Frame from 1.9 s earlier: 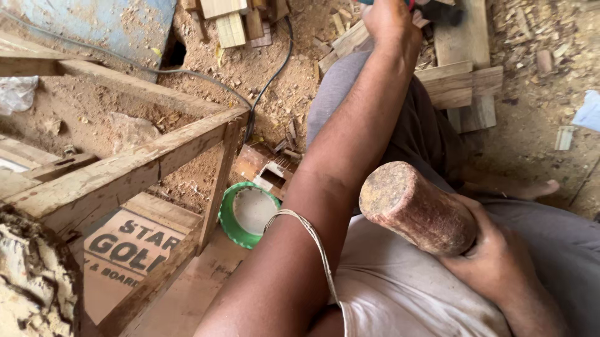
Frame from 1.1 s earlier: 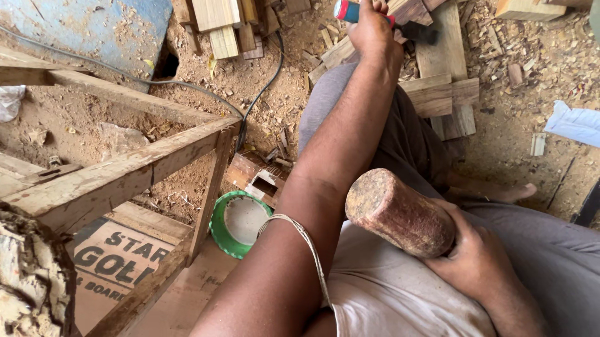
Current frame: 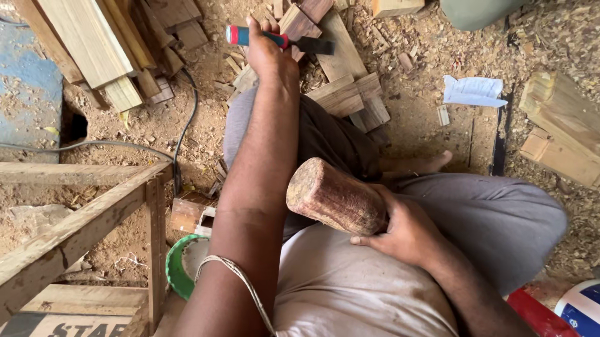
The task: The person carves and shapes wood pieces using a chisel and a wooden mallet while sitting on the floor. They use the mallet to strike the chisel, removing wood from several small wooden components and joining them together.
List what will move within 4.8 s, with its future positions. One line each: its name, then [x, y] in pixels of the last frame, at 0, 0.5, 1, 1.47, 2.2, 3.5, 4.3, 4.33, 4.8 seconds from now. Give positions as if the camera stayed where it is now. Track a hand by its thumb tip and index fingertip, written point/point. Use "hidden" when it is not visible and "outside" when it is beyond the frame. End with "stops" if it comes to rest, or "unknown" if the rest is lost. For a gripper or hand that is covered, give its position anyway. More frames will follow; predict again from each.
blue and red handled chisel: [280, 40] [284, 41] [267, 43] [229, 37] [242, 39] [336, 28] [445, 84] stops
wooden mallet: [345, 200] [347, 200] [355, 193] [432, 163] [411, 168] [414, 162] [413, 169] [414, 170] [557, 172]
left hand: [247, 21]/[260, 24] [252, 22]/[262, 27] [234, 26]/[249, 32] [219, 18]/[223, 23] [210, 27]/[220, 31] [342, 12]/[342, 2] [449, 87]/[456, 77] [450, 88]/[457, 78] [444, 85]/[452, 80]
right hand: [352, 240]/[360, 184] [353, 240]/[362, 185] [364, 236]/[372, 183] [427, 167]/[423, 171] [410, 172]/[403, 180] [417, 165]/[407, 173] [411, 169]/[407, 167] [412, 168]/[407, 168] [544, 163]/[549, 156]

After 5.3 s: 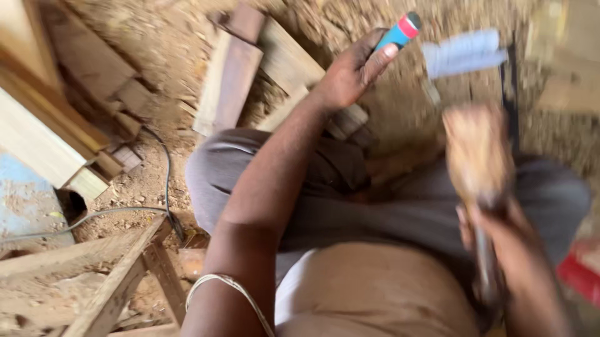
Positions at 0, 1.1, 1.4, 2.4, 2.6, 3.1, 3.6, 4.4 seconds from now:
blue and red handled chisel: [380, 51] [329, 129] [338, 138] [301, 127] [323, 135] [261, 92] [321, 135] [308, 131]
wooden mallet: [483, 187] [574, 193] [563, 204] [530, 208] [580, 302] [472, 163] [544, 231] [575, 270]
left hand: [380, 48]/[388, 42] [365, 134]/[344, 125] [364, 142]/[364, 122] [340, 122]/[339, 103] [354, 137]/[355, 119] [286, 67]/[274, 45] [352, 137]/[352, 117] [346, 131]/[336, 91]
right hand: [475, 212]/[478, 191] [541, 210]/[586, 195] [494, 226]/[560, 200] [472, 244]/[505, 212] [517, 285]/[567, 256] [425, 205]/[438, 180] [492, 215]/[492, 210] [506, 238]/[539, 204]

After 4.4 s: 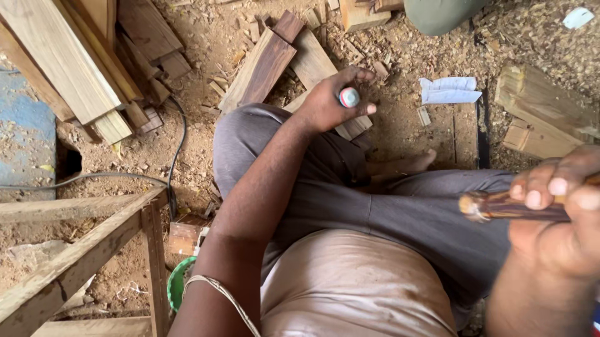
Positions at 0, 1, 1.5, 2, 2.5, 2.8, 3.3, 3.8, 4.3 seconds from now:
blue and red handled chisel: [346, 101] [400, 48] [405, 57] [414, 63] [399, 69] [399, 62] [401, 86] stops
wooden mallet: [558, 204] [523, 199] [534, 192] [554, 104] [465, 105] [444, 129] [418, 153] [418, 146] [421, 146]
left hand: [374, 112]/[371, 81] [414, 55]/[405, 51] [419, 65]/[415, 65] [427, 73]/[423, 71] [419, 79]/[409, 78] [404, 79]/[401, 54] [365, 289]/[395, 234] [378, 208]/[394, 138] [397, 39]/outside
right hand: [506, 182]/[532, 156] [500, 217]/[508, 214] [507, 209]/[514, 208] [485, 140]/[493, 135] [450, 140]/[464, 125] [429, 153]/[427, 151] [415, 156]/[399, 161] [413, 144]/[402, 154] [415, 147]/[401, 156]

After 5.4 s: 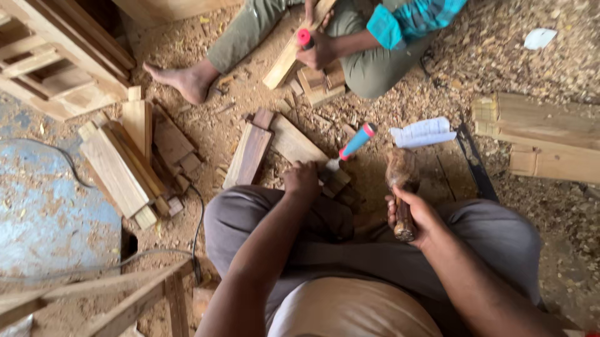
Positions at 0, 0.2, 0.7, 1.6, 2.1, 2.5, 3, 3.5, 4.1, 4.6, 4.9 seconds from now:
blue and red handled chisel: [346, 153] [346, 153] [350, 158] [304, 155] [306, 172] [307, 178] [315, 169] [295, 165] [311, 179] [293, 173] [312, 177]
wooden mallet: [402, 187] [396, 190] [385, 195] [389, 185] [388, 184] [366, 163] [354, 190] [430, 210] [363, 195] [464, 270] [374, 186]
left hand: [318, 182]/[311, 167] [338, 171]/[326, 142] [362, 173]/[362, 161] [330, 157]/[316, 154] [331, 177]/[324, 169] [328, 184]/[330, 174] [327, 169]/[320, 156] [328, 162]/[324, 153] [333, 181]/[333, 172] [325, 170]/[322, 161] [340, 179]/[337, 165]
right hand: [398, 186]/[390, 197] [392, 192]/[387, 202] [372, 210]/[372, 216] [381, 192]/[383, 195] [376, 196]/[382, 197] [354, 208]/[389, 154] [355, 232]/[368, 180] [401, 249]/[413, 237] [377, 224]/[386, 182] [409, 264]/[432, 218] [374, 228]/[387, 191]

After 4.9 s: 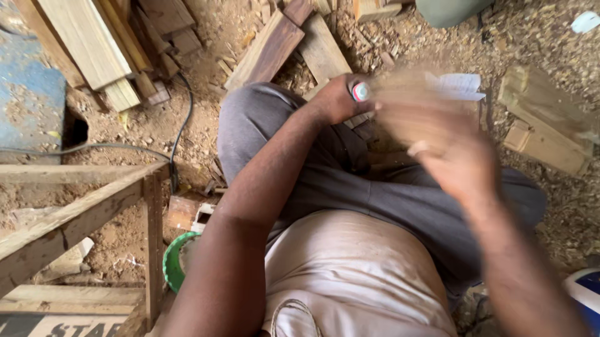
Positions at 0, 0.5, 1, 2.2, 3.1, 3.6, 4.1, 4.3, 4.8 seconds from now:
blue and red handled chisel: [355, 95] [340, 70] [327, 62] [316, 56] [331, 79] [350, 79] [299, 41] [349, 74] [425, 131]
wooden mallet: [427, 117] [527, 124] [424, 102] [458, 112] [386, 88] [536, 119] [427, 123] [447, 125] [449, 124]
left hand: [374, 107]/[372, 91] [362, 74]/[364, 55] [351, 51]/[346, 55] [350, 43]/[347, 41] [354, 74]/[353, 61] [374, 93]/[376, 71] [328, 24]/[318, 7] [364, 90]/[368, 59] [363, 53]/[351, 22]
right hand: [413, 159]/[438, 125] [470, 162]/[501, 132] [424, 140]/[443, 109] [426, 153]/[440, 127] [388, 132]/[405, 102] [474, 128]/[500, 111] [417, 155]/[418, 145] [428, 147]/[419, 139] [434, 141]/[417, 131]

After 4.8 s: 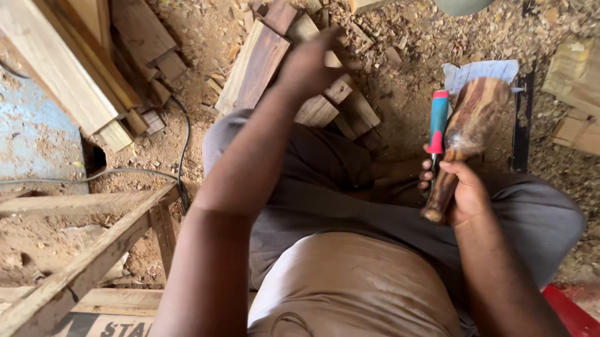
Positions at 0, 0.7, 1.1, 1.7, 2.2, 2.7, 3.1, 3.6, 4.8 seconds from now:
blue and red handled chisel: [436, 150] [423, 154] [415, 147] [427, 149] [436, 145] [438, 147] [434, 154] [443, 149] [414, 140]
wooden mallet: [465, 142] [449, 149] [439, 149] [454, 149] [460, 148] [462, 152] [456, 161] [461, 161] [433, 148]
short wooden board with tenon: [315, 110] [316, 109] [308, 105] [303, 85] [298, 83] [307, 142] [305, 117] [297, 116] [297, 123]
left hand: [356, 70]/[343, 32] [329, 80]/[318, 63] [333, 92]/[315, 76] [263, 63]/[254, 18] [250, 77]/[246, 49] [266, 150]/[258, 125] [295, 99]/[288, 76] [315, 103]/[313, 93] [332, 122]/[336, 105]
right hand: [445, 164]/[427, 148] [431, 161]/[416, 153] [420, 156]/[409, 158] [434, 154]/[420, 154] [446, 150]/[430, 150] [447, 153]/[429, 153] [446, 159]/[427, 160] [453, 155]/[438, 156] [417, 146]/[407, 151]

